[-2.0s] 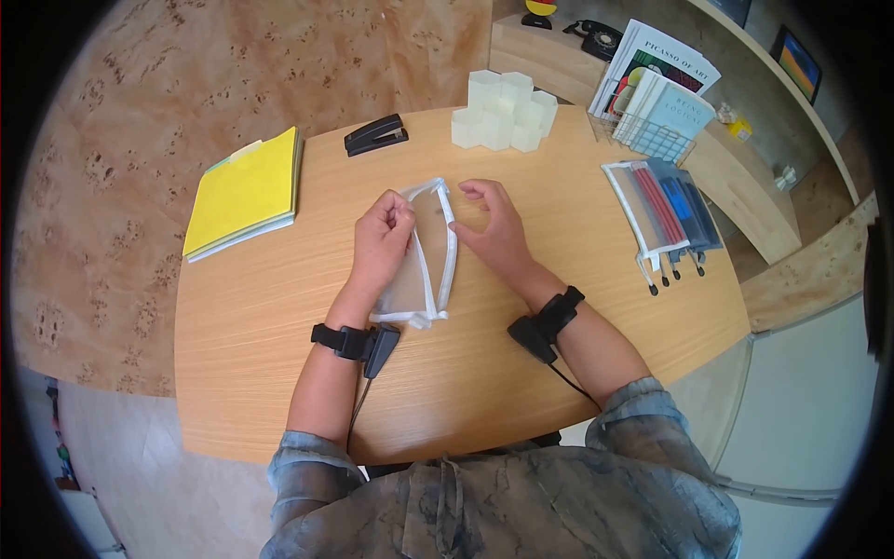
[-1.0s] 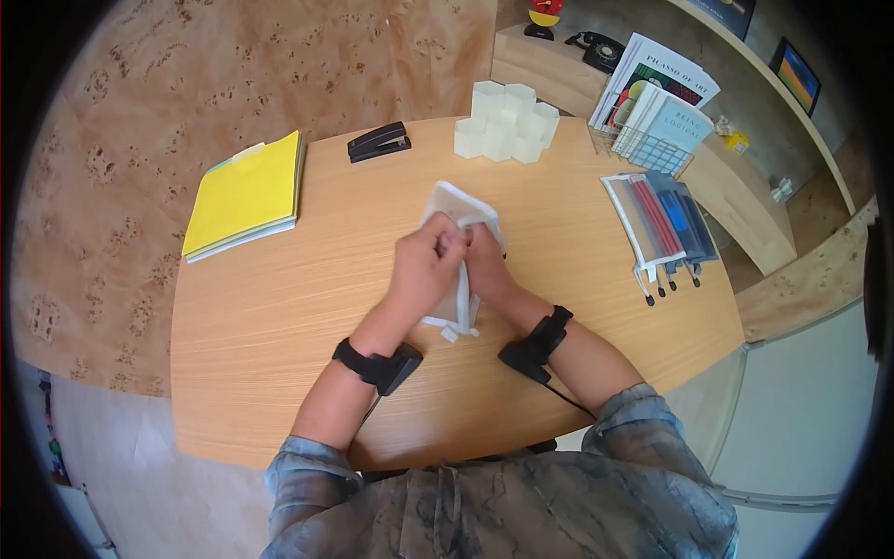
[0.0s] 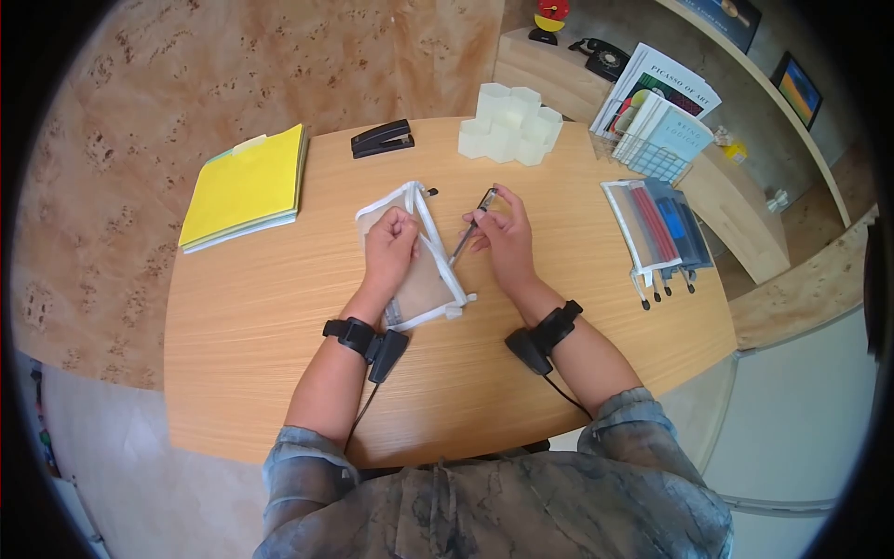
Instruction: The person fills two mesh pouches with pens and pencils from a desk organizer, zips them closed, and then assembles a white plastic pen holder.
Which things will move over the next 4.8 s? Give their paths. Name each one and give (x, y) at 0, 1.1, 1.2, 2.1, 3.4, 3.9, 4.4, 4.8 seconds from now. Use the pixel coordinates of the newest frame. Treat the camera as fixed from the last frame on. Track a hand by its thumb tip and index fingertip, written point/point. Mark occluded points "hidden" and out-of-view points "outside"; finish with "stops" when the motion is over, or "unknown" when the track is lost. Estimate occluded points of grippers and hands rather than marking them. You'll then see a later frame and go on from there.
black pen: (475, 222) (570, 92) (568, 74) (514, 70) (550, 54) (544, 56) (492, 81) (492, 81)
right hand: (480, 213)/(493, 191) (601, 87)/(610, 86) (594, 66)/(605, 64) (520, 56)/(531, 49) (561, 42)/(574, 38) (553, 45)/(563, 40) (514, 74)/(509, 69) (421, 249)/(427, 244)

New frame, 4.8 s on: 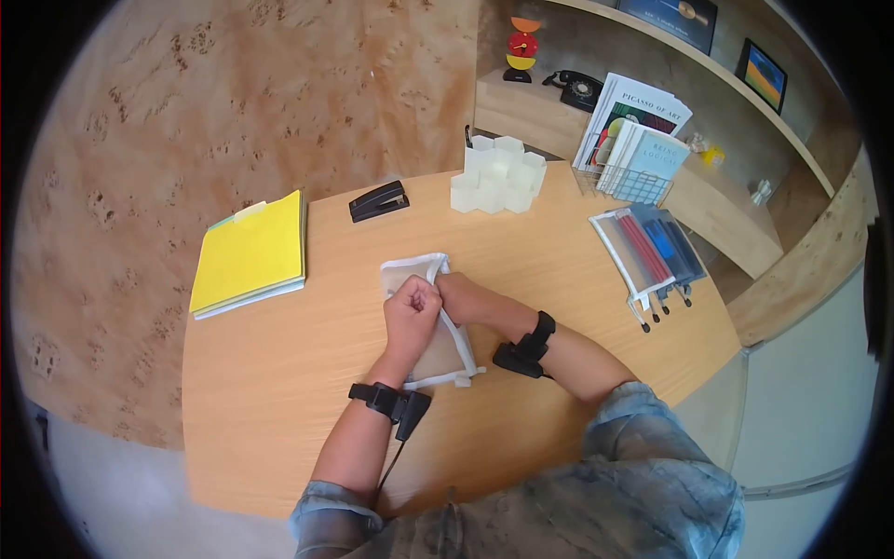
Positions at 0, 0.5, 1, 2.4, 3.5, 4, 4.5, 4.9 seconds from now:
white mesh zipper pouch: (430, 326) (442, 294) (441, 325) (432, 326) (419, 329) stops
black pen: hidden hidden (424, 290) (501, 144) (501, 144) hidden hidden hidden
black pen: hidden hidden hidden hidden (472, 219) (500, 134) (483, 143) hidden
left hand: (434, 288)/(433, 298) (473, 306)/(465, 313) (420, 280)/(421, 291) (418, 288)/(414, 301) (407, 286)/(395, 295) (413, 288)/(404, 295) stops
right hand: (428, 307)/(432, 301) (434, 317)/(421, 312) (417, 305)/(422, 313) (428, 300)/(433, 312) (479, 210)/(479, 209) (507, 128)/(513, 125) (490, 135)/(500, 123) (476, 215)/(477, 202)

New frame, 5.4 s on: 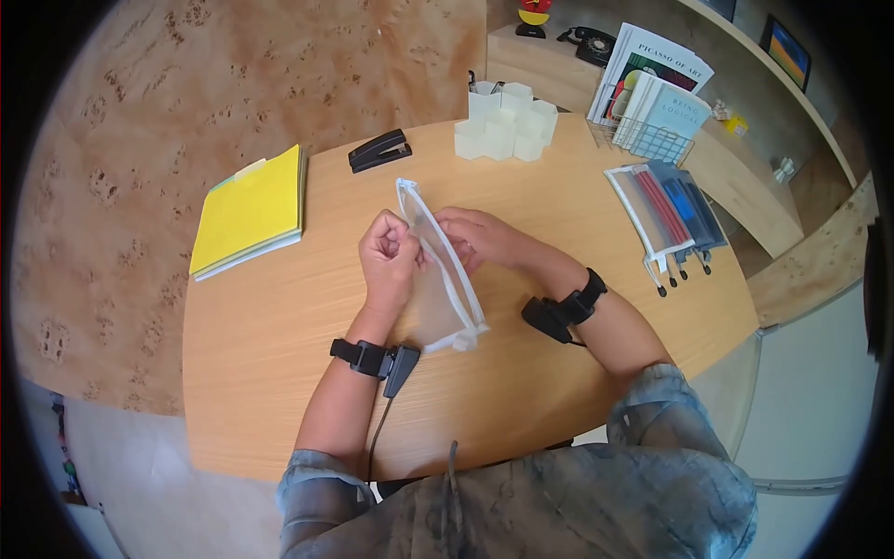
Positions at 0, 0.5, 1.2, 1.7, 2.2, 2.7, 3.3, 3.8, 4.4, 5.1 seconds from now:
white mesh zipper pouch: (437, 277) (441, 297) (425, 304) (405, 313) (372, 320) stops
white mesh zipper pouch: (650, 208) (650, 208) (650, 208) (656, 209) (517, 232) (461, 232) (436, 219) (424, 225) (449, 253) (475, 259)
left hand: (413, 230)/(408, 237) (380, 231)/(376, 226) (442, 262)/(434, 229) (430, 280)/(429, 240) (358, 235)/(365, 230) (473, 236)/(461, 222) (467, 254)/(454, 227) (464, 260)/(452, 236) (459, 268)/(450, 247) (450, 309)/(467, 278)
right hand: (440, 238)/(431, 232) (448, 258)/(433, 242) (517, 203)/(517, 201) (626, 226)/(626, 228) (515, 229)/(514, 218) (469, 206)/(468, 195) (466, 210)/(470, 203) (474, 240)/(466, 232) (484, 236)/(478, 228) (526, 189)/(522, 185)

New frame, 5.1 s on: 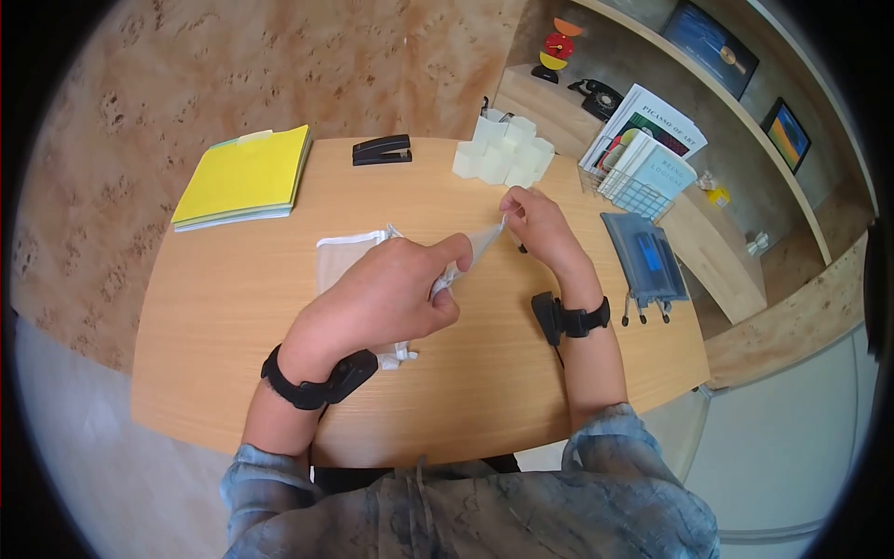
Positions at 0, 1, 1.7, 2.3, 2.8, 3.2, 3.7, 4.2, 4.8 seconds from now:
white mesh zipper pouch: (465, 256) (446, 254) (459, 275) (463, 281) (474, 291) (465, 286) (434, 284) (426, 265) (418, 267)
red pencil: hidden hidden hidden hidden hidden hidden (443, 252) (490, 212) (549, 107)
left hand: (436, 295)/(457, 269) (443, 284)/(445, 260) (430, 261)/(450, 250) (436, 265)/(449, 257) (439, 268)/(455, 264) (410, 239)/(426, 224) (408, 212)/(416, 217) (379, 201)/(386, 207) (376, 209)/(384, 213)
right hand: (515, 211)/(512, 207) (479, 237)/(471, 231) (468, 255)/(466, 249) (469, 257)/(469, 259) (446, 277)/(444, 277) (453, 277)/(449, 268) (436, 257)/(433, 249) (506, 183)/(497, 188) (562, 90)/(562, 97)

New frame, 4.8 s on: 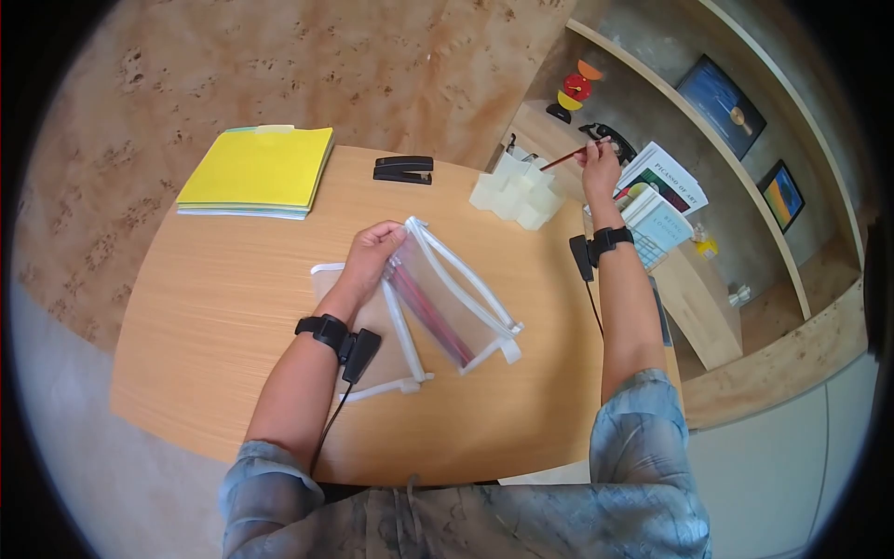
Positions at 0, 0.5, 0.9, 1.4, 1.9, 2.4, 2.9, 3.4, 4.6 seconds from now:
red pencil: (573, 155) (548, 166) (548, 166) (548, 166) (548, 166) (548, 166) (548, 166) (548, 166) hidden
red pencil: hidden hidden hidden hidden hidden (584, 158) (556, 166) (556, 166) hidden
left hand: (403, 231)/(409, 236) (405, 230)/(413, 236) (409, 236)/(418, 236) (418, 244)/(421, 247) (414, 244)/(419, 249) stops
right hand: (589, 142)/(586, 147) (518, 190)/(511, 185) (415, 283)/(420, 276) (421, 293)/(428, 288) (415, 287)/(415, 278) (606, 141)/(598, 143) (583, 166)/(589, 162) (421, 299)/(425, 295) (566, 148)/(568, 153)

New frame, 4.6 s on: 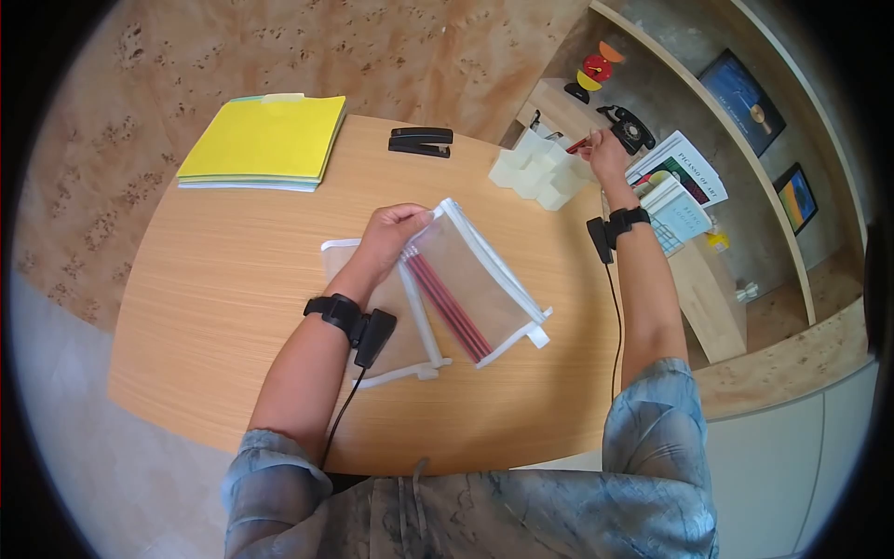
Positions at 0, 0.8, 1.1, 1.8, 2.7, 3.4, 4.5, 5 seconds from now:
white mesh zipper pouch: (471, 285) (461, 294) (466, 292) (473, 288) (460, 296) (469, 291) (456, 304) (453, 306)
red pencil: hidden hidden (481, 289) (582, 139) (576, 144) hidden hidden hidden
red pencil: hidden hidden hidden hidden hidden (620, 122) (577, 144) (577, 144)
left hand: (430, 215)/(435, 218) (435, 222)/(440, 226) (433, 219)/(438, 223) (434, 219)/(439, 223) (437, 225)/(440, 229) (436, 220)/(440, 225) (442, 230)/(445, 234) (441, 230)/(445, 234)
right hand: (593, 129)/(594, 134) (419, 285)/(425, 280) (472, 261)/(473, 267) (592, 122)/(593, 125) (431, 294)/(435, 297) (625, 115)/(626, 116) (422, 294)/(431, 298) (417, 289)/(420, 284)

